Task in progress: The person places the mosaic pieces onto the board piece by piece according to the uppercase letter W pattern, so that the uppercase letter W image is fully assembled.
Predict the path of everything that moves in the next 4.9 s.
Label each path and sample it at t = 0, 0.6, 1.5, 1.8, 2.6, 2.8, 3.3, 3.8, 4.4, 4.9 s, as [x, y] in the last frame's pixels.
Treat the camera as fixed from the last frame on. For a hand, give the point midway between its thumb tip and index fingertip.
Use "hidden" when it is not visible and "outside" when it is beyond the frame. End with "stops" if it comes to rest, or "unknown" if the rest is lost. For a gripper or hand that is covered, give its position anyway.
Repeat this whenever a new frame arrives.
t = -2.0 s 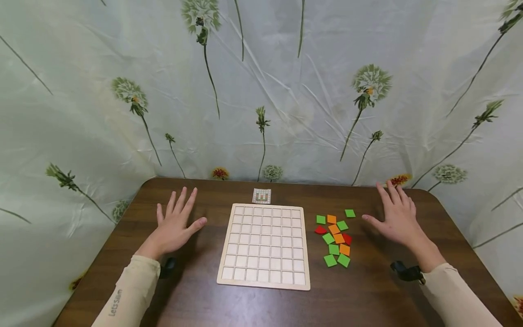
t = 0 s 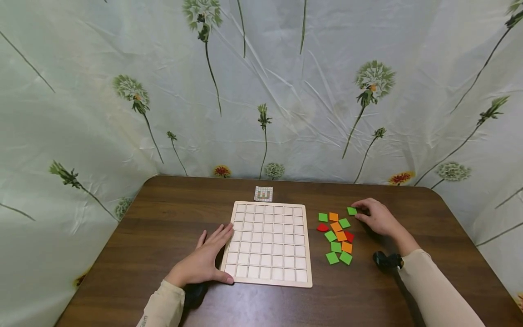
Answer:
green square tile: [352, 211] [348, 208] [325, 210] [315, 212] [297, 219] [294, 221] [291, 225] [289, 228] stops
right hand: [354, 212] [350, 210] [326, 213] [316, 215] [297, 223] [293, 224] [290, 228] stops

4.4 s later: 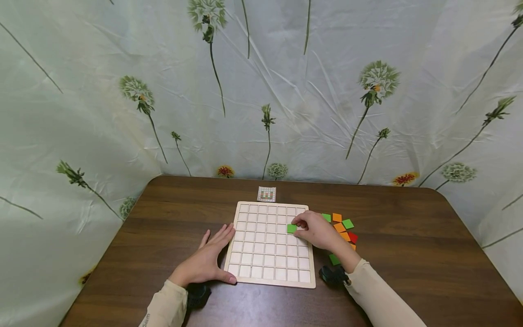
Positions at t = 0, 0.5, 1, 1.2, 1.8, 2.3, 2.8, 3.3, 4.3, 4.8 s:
right hand: [291, 231] [292, 231] [304, 221] [313, 218] [334, 209] [337, 212] stops

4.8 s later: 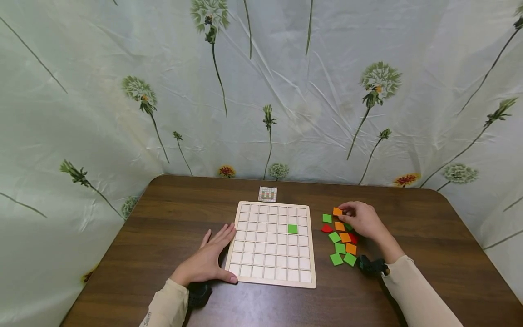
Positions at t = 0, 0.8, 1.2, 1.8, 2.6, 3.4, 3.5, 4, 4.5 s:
orange square tile: [337, 212] [323, 214] [315, 217] [306, 225] [296, 237] stops
right hand: [339, 215] [323, 218] [316, 221] [305, 230] [295, 240] [293, 242] [293, 242] [292, 241] [300, 238]

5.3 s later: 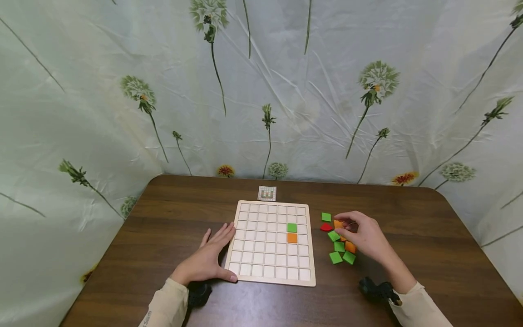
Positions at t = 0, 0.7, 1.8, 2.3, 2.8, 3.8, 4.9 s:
green square tile: [349, 223] [349, 223] [349, 223] [349, 222] [351, 220] [337, 223] [315, 235]
right hand: [335, 226] [349, 222] [349, 227] [350, 226] [351, 224] [337, 227] [315, 239]

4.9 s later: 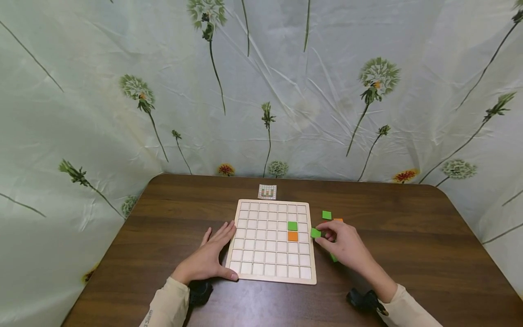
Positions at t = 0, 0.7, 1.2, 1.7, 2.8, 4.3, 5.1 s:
green square tile: [315, 233] [304, 240] [299, 243] [297, 246] stops
right hand: [315, 237] [303, 245] [297, 247] [295, 250] [293, 250] [351, 233] [352, 237]

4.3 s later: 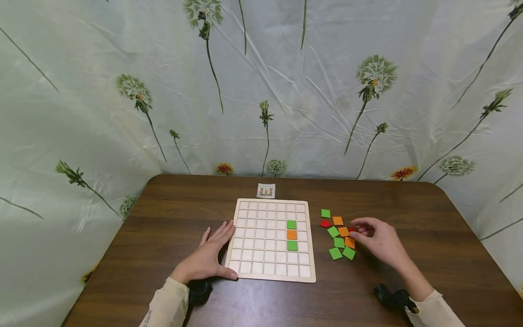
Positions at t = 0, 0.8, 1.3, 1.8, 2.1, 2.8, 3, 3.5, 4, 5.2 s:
red square tile: [352, 231] [353, 231] [353, 230] [354, 230] [352, 228] [331, 234] [325, 236] [312, 241] [302, 246] [294, 259]
right hand: [350, 231] [351, 235] [352, 233] [353, 235] [351, 233] [330, 238] [323, 241] [310, 246] [300, 252] [291, 261]

